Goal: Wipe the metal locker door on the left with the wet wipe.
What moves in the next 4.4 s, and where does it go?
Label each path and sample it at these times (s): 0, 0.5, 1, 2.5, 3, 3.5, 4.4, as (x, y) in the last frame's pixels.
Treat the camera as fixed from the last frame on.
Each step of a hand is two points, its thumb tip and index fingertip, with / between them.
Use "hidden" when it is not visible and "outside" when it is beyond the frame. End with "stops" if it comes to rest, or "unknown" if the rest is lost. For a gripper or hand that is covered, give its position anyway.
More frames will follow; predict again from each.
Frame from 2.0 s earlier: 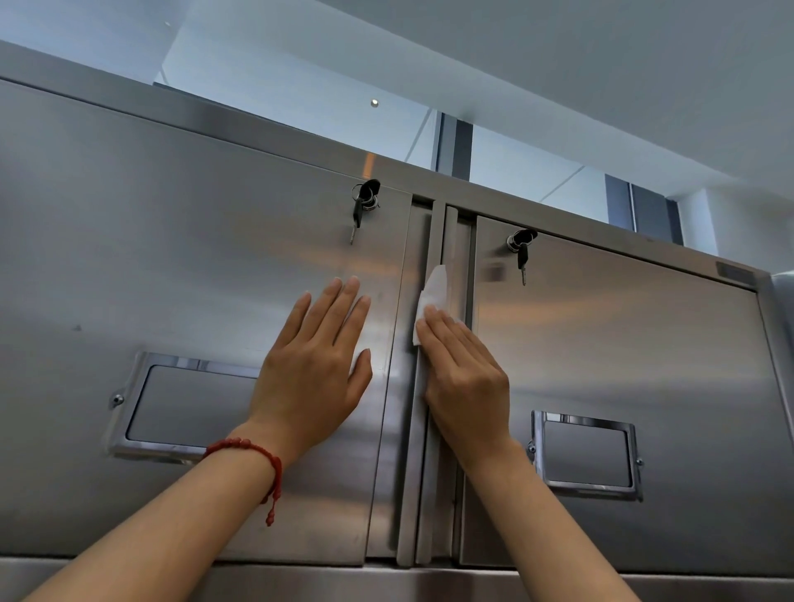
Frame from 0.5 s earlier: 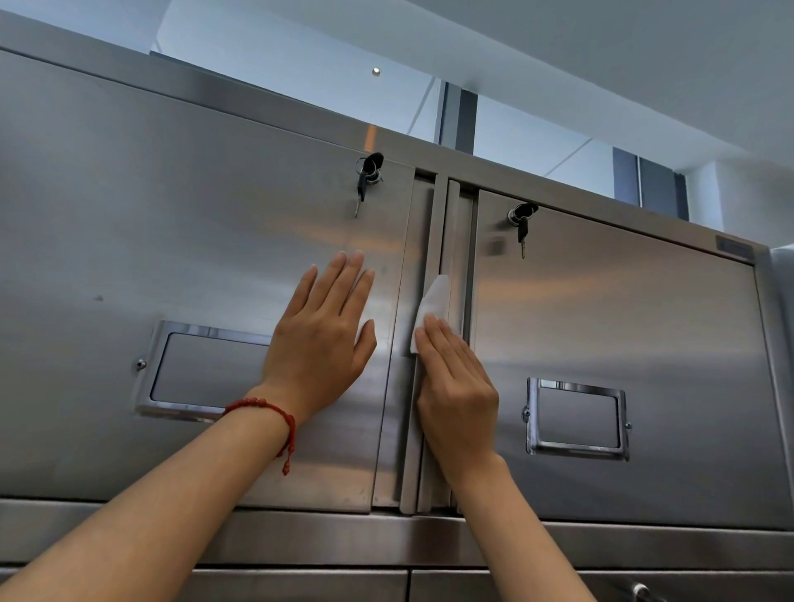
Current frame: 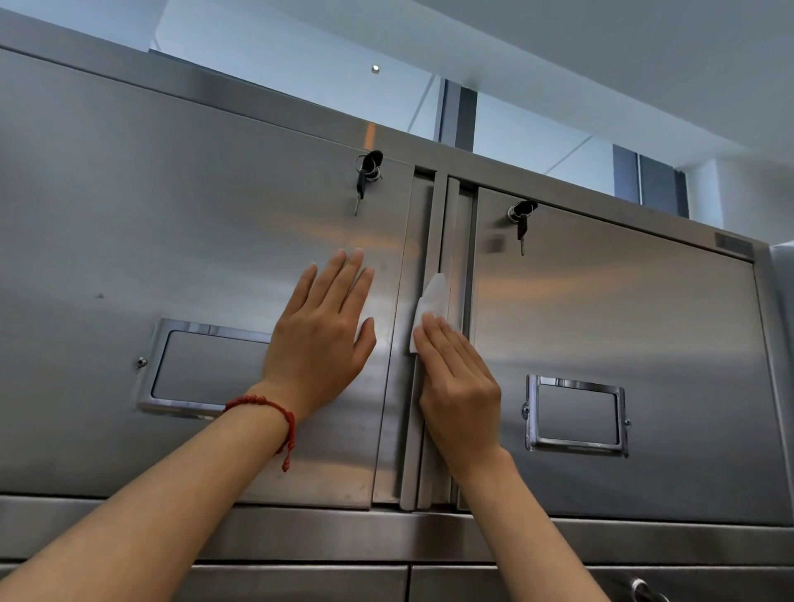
white wet wipe: (431, 305) (430, 311) (428, 322) (424, 364) (423, 369) (423, 369) (421, 389)
right hand: (421, 359)/(422, 328) (435, 348)/(423, 329) (429, 363)/(423, 339) (422, 406)/(416, 382) (422, 408)/(416, 388) (425, 412)/(414, 389) (424, 429)/(413, 408)

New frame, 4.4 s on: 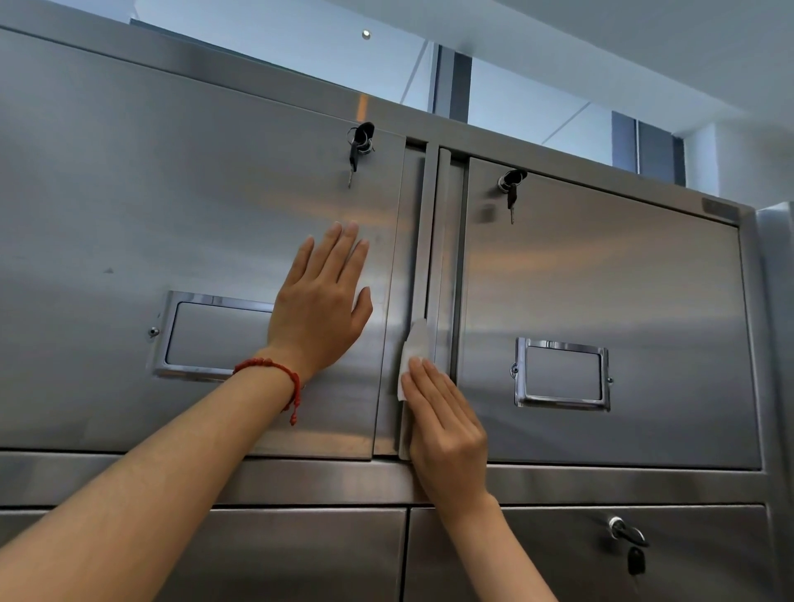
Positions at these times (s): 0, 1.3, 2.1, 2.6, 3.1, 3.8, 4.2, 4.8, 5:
white wet wipe: (416, 351) (413, 380) (411, 400) (410, 406) (410, 409) (411, 377) (414, 347) (418, 328) (418, 314)
right hand: (419, 387)/(409, 369) (415, 417)/(405, 399) (417, 435)/(404, 418) (414, 441)/(401, 421) (417, 447)/(401, 427) (414, 410)/(406, 392) (419, 380)/(409, 363) (421, 369)/(410, 346) (428, 350)/(414, 330)

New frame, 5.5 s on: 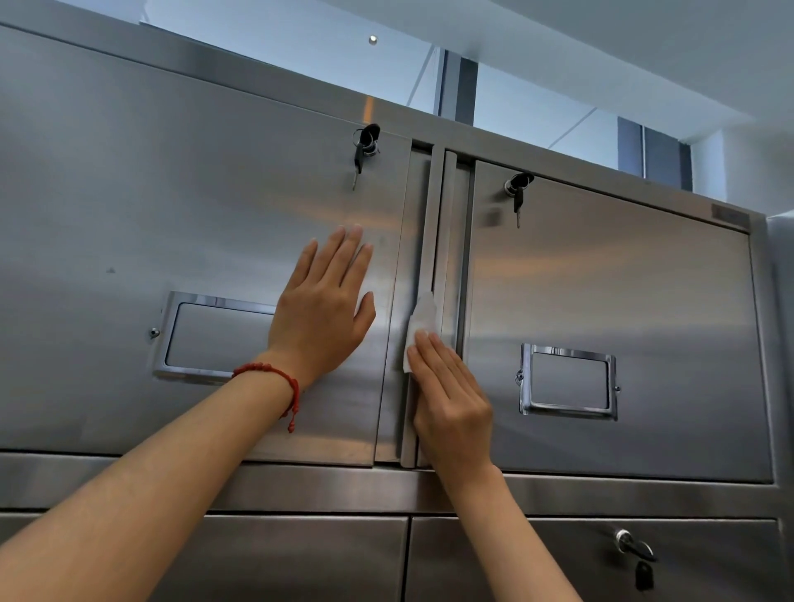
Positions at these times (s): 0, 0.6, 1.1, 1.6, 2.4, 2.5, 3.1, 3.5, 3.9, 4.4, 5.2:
white wet wipe: (422, 324) (425, 282) (428, 243) (432, 205) (432, 214) (432, 220) (428, 266) (426, 284) (423, 338) (435, 409) outside
left hand: (370, 289)/(362, 245) (370, 289)/(362, 247) (371, 288)/(362, 249) (372, 290)/(361, 248) (370, 291)/(360, 249) (371, 291)/(360, 249) (372, 291)/(360, 251) (368, 317)/(360, 277) (370, 372)/(370, 337) (389, 469)/(391, 423) outside/(455, 579)
right hand: (428, 358)/(415, 342) (434, 319)/(420, 298) (430, 286)/(423, 262) (430, 252)/(425, 227) (423, 262)/(423, 237) (423, 269)/(422, 244) (425, 311)/(420, 288) (432, 321)/(420, 304) (425, 392)/(414, 361) (449, 471)/(430, 433) outside

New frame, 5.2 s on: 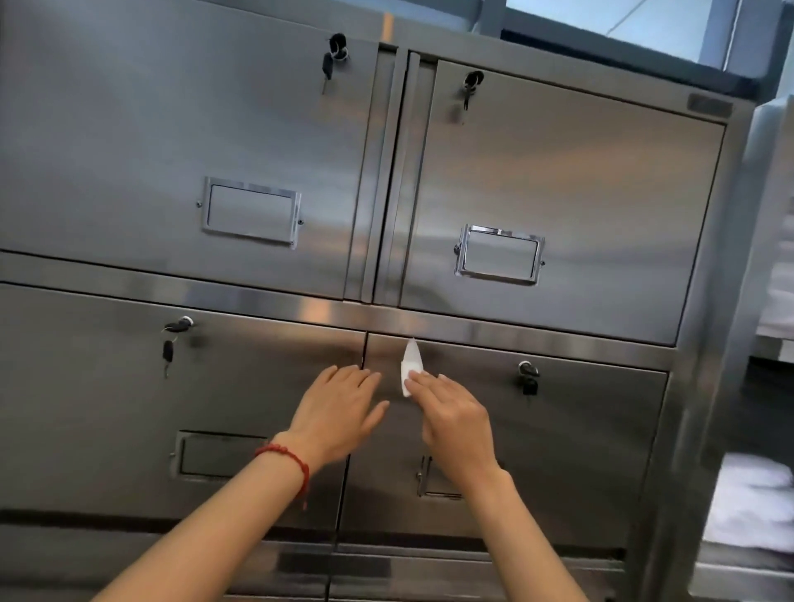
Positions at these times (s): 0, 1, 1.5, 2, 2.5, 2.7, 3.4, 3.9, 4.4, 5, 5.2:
white wet wipe: (411, 367) (380, 462) (380, 502) (373, 530) (365, 551) (365, 554) (357, 576) (349, 579) (350, 580) (344, 580) (351, 581)
left hand: (388, 394)/(385, 360) (351, 491)/(351, 452) (352, 536)/(350, 496) (346, 566)/(336, 558) outside/(329, 580) outside/(327, 579) outside/(320, 585) outside/(318, 591) stops
right hand: (426, 419)/(410, 386) (382, 521)/(371, 481) (379, 561)/(374, 522) (369, 581)/(367, 550) (364, 582)/(360, 565) (361, 583)/(359, 567) (356, 601)/(350, 586) (347, 601)/(340, 588) outside/(341, 589) outside/(336, 589) outside/(343, 589)

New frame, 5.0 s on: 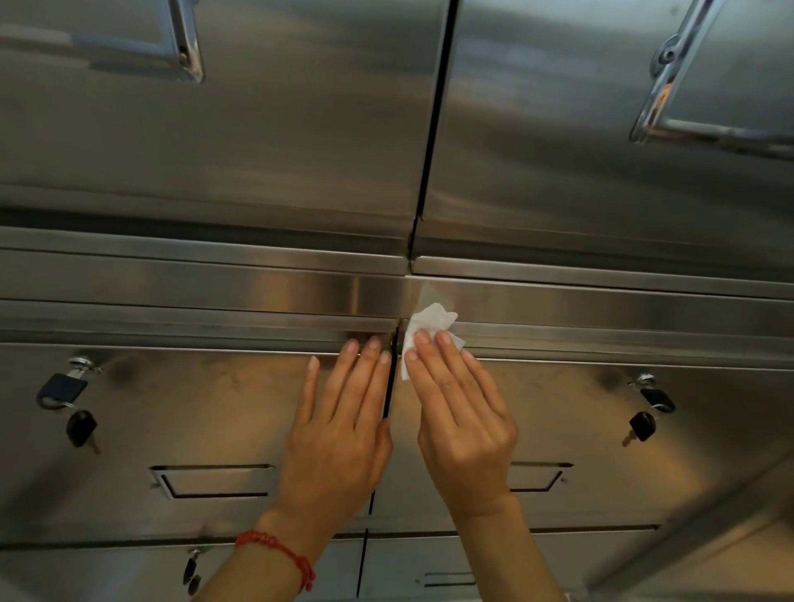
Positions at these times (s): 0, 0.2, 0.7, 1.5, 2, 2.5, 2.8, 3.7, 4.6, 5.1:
white wet wipe: (429, 330) (442, 331) (449, 330) (488, 331) (507, 331) (517, 331) (548, 333) (490, 326) (433, 325) (465, 328)
right hand: (430, 366)/(414, 343) (443, 366)/(427, 344) (450, 364)/(436, 342) (488, 364)/(476, 344) (496, 367)/(494, 344) (513, 363)/(505, 344) (543, 368)/(540, 346) (489, 359)/(477, 339) (442, 361)/(421, 340) (469, 362)/(453, 341)

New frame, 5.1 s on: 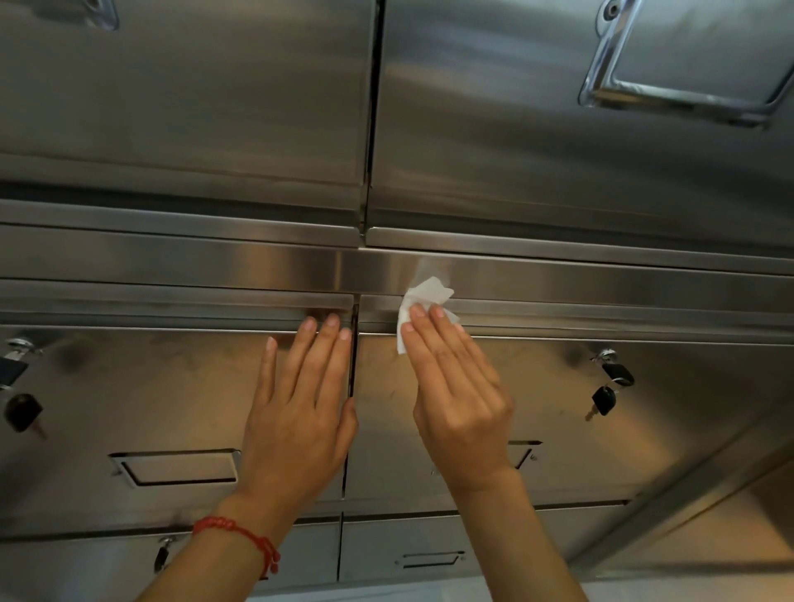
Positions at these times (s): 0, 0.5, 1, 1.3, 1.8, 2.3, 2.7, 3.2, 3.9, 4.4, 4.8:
white wet wipe: (424, 304) (449, 306) (484, 306) (521, 307) (540, 306) (546, 307) (577, 308) (567, 308) (519, 306) stops
right hand: (428, 338)/(412, 317) (450, 340)/(437, 318) (491, 338)/(472, 318) (522, 342)/(511, 318) (538, 341)/(529, 319) (540, 342)/(534, 319) (569, 347)/(564, 322) (556, 348)/(554, 321) (516, 341)/(506, 319) stops

